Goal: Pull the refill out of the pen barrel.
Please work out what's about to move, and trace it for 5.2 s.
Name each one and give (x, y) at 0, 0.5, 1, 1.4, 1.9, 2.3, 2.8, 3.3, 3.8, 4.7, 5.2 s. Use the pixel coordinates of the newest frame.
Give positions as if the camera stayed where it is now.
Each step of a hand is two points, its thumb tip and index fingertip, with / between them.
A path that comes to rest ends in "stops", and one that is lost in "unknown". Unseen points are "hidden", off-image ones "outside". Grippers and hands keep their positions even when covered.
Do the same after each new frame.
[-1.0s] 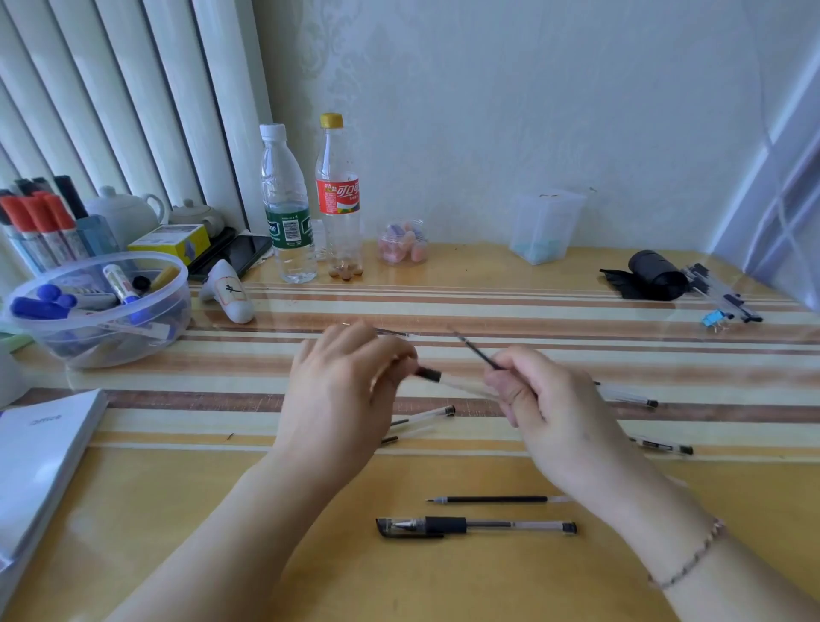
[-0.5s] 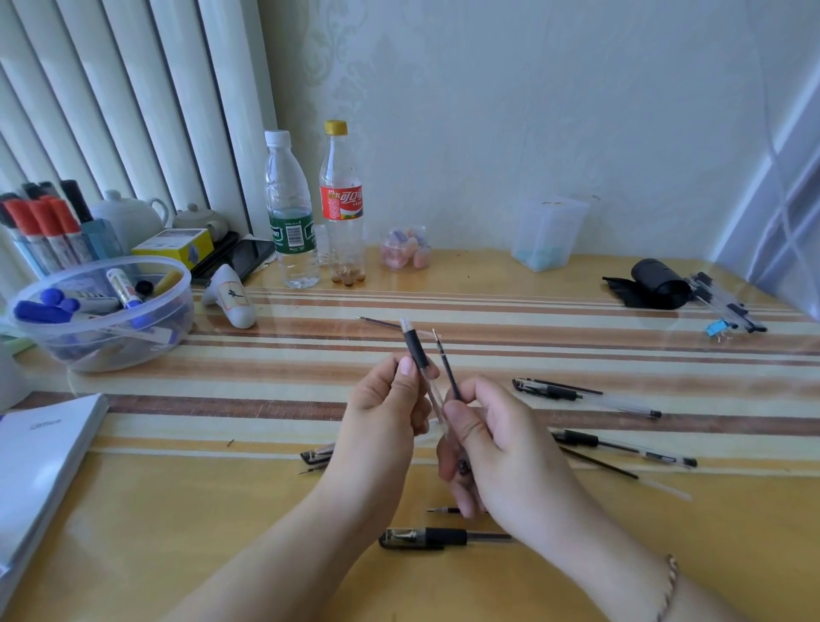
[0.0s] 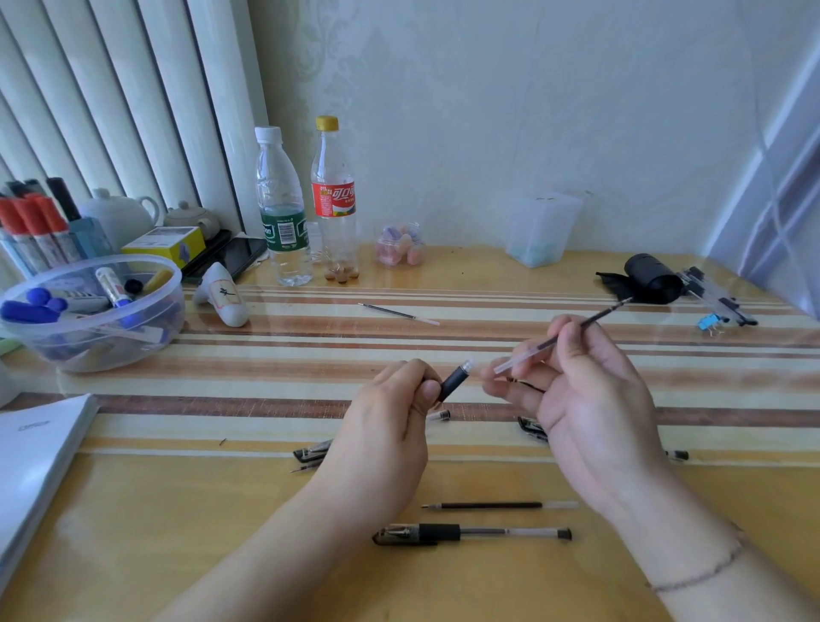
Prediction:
clear pen barrel with black grip: (448, 387) (456, 397) (458, 397) (449, 390) (477, 379) (481, 385) (476, 400) (470, 423) (464, 413) (493, 382) (488, 388)
black ink refill: (561, 337) (555, 338) (558, 336) (484, 342) (448, 355) (440, 365) hidden hidden hidden hidden hidden
metal pen tip cone: hidden hidden hidden hidden (427, 367) (418, 365) (421, 402) (416, 405) (417, 404) (446, 371) (435, 392)
clear and black pen cap: hidden hidden hidden hidden (384, 375) (377, 369) hidden hidden hidden (402, 377) (408, 396)
left hand: (430, 375)/(435, 407) (440, 380)/(442, 408) (440, 380)/(442, 410) (442, 366)/(449, 405) (437, 369)/(428, 384) (430, 368)/(416, 381) (436, 408)/(416, 407) (417, 413)/(407, 410) (421, 412)/(406, 408) (409, 380)/(432, 353) (423, 405)/(431, 390)
right hand: (562, 324)/(545, 342) (555, 325)/(535, 344) (555, 323)/(536, 346) (449, 396)/(434, 370) (472, 389)/(460, 378) (472, 393)/(459, 380) (475, 407)/(462, 392) (446, 437)/(462, 415) (457, 413)/(472, 415) (498, 385)/(499, 399) (488, 395)/(485, 389)

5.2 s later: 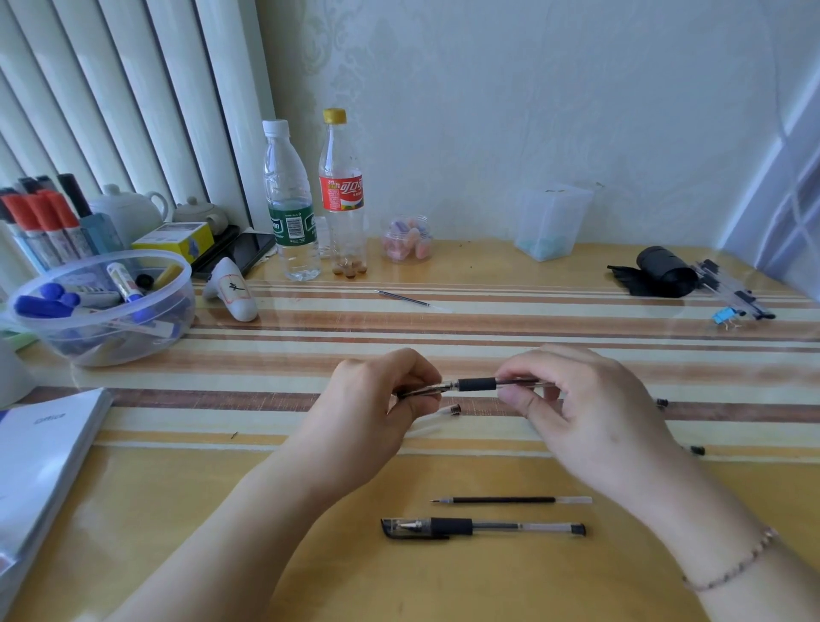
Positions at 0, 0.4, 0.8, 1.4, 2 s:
clear pen barrel with black grip: (500, 382) (490, 395) (477, 397) (416, 336) (430, 356)
clear and black pen cap: (420, 390) (426, 396) (418, 382) (353, 334) (341, 344)
left hand: (434, 399)/(442, 384) (442, 402)/(447, 399) (445, 384)/(456, 383) (321, 339)/(328, 331) (311, 342)/(316, 337)
right hand: (500, 389)/(497, 383) (491, 399)/(487, 395) (478, 402)/(469, 404) (417, 336)/(418, 338) (430, 302)/(426, 309)

